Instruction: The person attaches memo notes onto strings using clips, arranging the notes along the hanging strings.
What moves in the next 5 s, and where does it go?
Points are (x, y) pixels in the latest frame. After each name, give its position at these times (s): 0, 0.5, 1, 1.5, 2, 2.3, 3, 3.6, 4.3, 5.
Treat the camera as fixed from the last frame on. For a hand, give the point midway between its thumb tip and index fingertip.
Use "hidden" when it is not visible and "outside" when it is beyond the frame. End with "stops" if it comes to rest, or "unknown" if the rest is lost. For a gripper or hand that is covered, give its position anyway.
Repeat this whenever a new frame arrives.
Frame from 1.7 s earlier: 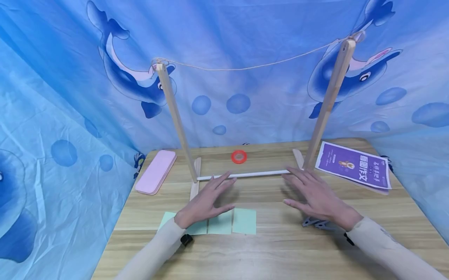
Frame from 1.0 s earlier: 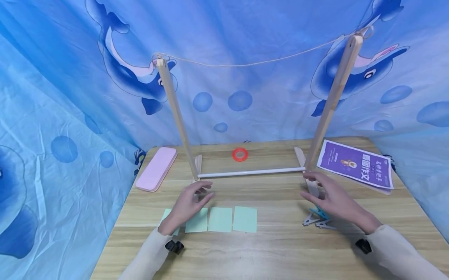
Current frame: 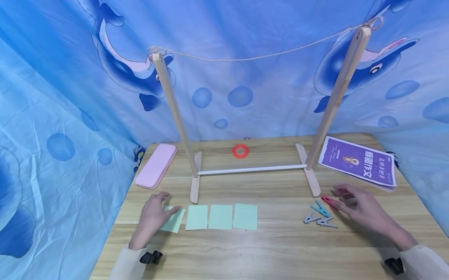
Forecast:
green memo note: (173, 220) (173, 220) (173, 219) (173, 220) (172, 218) (172, 217) (179, 205) (188, 196) (204, 179) (216, 160)
red clothespin: (330, 202) (330, 202) (330, 202) (331, 202) (332, 199) (331, 196) (328, 186) (308, 172) (290, 142) (272, 117)
left hand: (170, 203) (166, 211) (167, 214) (167, 218) (167, 209) (168, 207) (172, 197) (181, 186) (199, 170) (209, 147)
right hand: (331, 197) (330, 202) (329, 204) (335, 209) (337, 205) (336, 200) (330, 186) (313, 173) (294, 138) (273, 110)

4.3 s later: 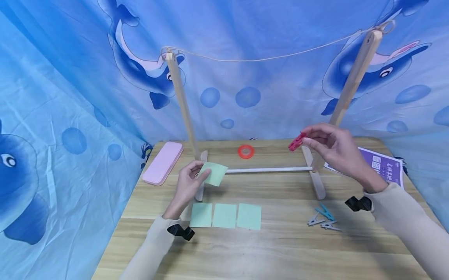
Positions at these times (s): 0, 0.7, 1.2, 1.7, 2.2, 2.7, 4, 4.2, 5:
green memo note: (213, 173) (225, 153) (227, 130) (224, 104) (215, 86) (208, 79) (200, 72) (199, 72) (204, 76)
red clothespin: (297, 142) (279, 116) (263, 96) (250, 66) (231, 42) (211, 36) (197, 47) (196, 49) (198, 54)
left hand: (205, 168) (216, 146) (215, 123) (210, 97) (200, 79) (193, 70) (184, 62) (184, 61) (188, 69)
right hand: (301, 139) (281, 110) (263, 88) (250, 55) (230, 27) (207, 18) (188, 32) (187, 34) (187, 42)

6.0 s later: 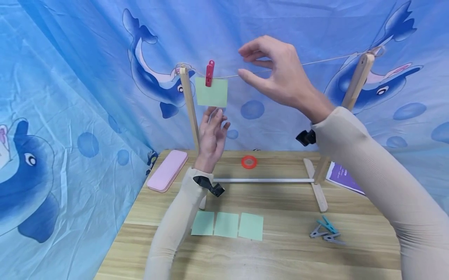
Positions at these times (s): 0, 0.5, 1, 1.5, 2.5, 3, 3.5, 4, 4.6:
turquoise clothespin: (328, 225) (328, 225) (328, 225) (328, 225) (328, 225) (323, 217) (324, 218) (325, 219) (329, 212)
left hand: (214, 109) (225, 141) (227, 175) (219, 202) (206, 220) (208, 221) (208, 224) (205, 224) (203, 222)
right hand: (236, 62) (267, 117) (294, 165) (306, 197) (318, 220) (318, 222) (319, 223) (321, 224) (326, 220)

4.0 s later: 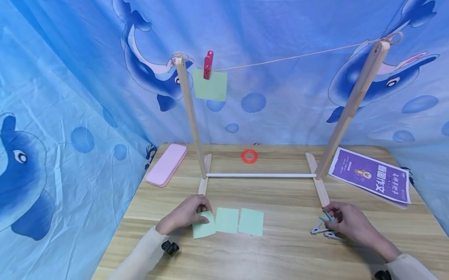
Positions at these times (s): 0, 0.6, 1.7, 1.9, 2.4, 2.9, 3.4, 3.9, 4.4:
green memo note: (204, 225) (203, 228) (208, 207) (213, 198) (221, 193) (233, 187) (241, 170) (245, 154) (244, 140)
turquoise clothespin: (328, 219) (333, 212) (324, 200) (322, 197) (313, 190) (305, 169) (301, 154) (291, 137) (284, 121)
left hand: (205, 220) (203, 218) (200, 200) (204, 194) (210, 188) (221, 182) (227, 164) (231, 148) (228, 134)
right hand: (323, 220) (329, 216) (320, 203) (318, 199) (312, 190) (305, 168) (300, 149) (290, 132) (282, 115)

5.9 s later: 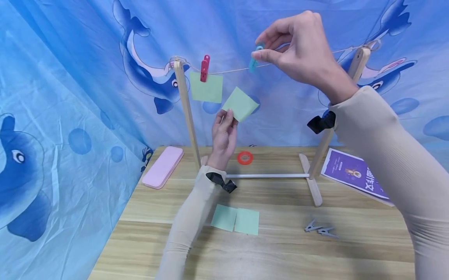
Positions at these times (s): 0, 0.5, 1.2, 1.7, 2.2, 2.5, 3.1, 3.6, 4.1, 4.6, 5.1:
green memo note: (240, 104) (239, 99) (241, 92) stops
turquoise clothespin: (255, 59) (244, 60) (239, 62) (237, 63) (236, 67) (236, 70) stops
left hand: (225, 111) (225, 106) (226, 100) (225, 103) (225, 102) (228, 103) (228, 106) (231, 108) (231, 108) (246, 126) (242, 161)
right hand: (254, 49) (241, 48) (235, 51) (233, 52) (231, 56) (231, 59) (230, 63) (226, 64) (234, 55) (266, 59) (287, 121)

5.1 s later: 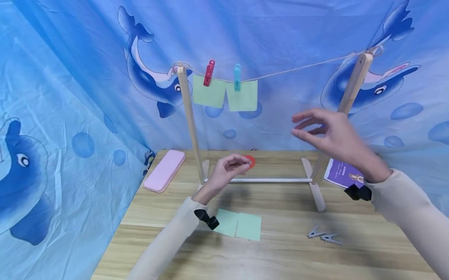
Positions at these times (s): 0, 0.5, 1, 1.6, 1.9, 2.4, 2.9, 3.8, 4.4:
green memo note: (227, 222) (227, 222) (227, 222) (227, 222) (227, 222) (227, 219) (227, 218) (228, 216) (225, 211)
left hand: (244, 165) (230, 187) (225, 202) (219, 213) (221, 214) (222, 216) (220, 216) (217, 215) (212, 210)
right hand: (290, 126) (306, 170) (320, 207) (327, 238) (329, 243) (332, 245) (331, 245) (333, 246) (335, 245)

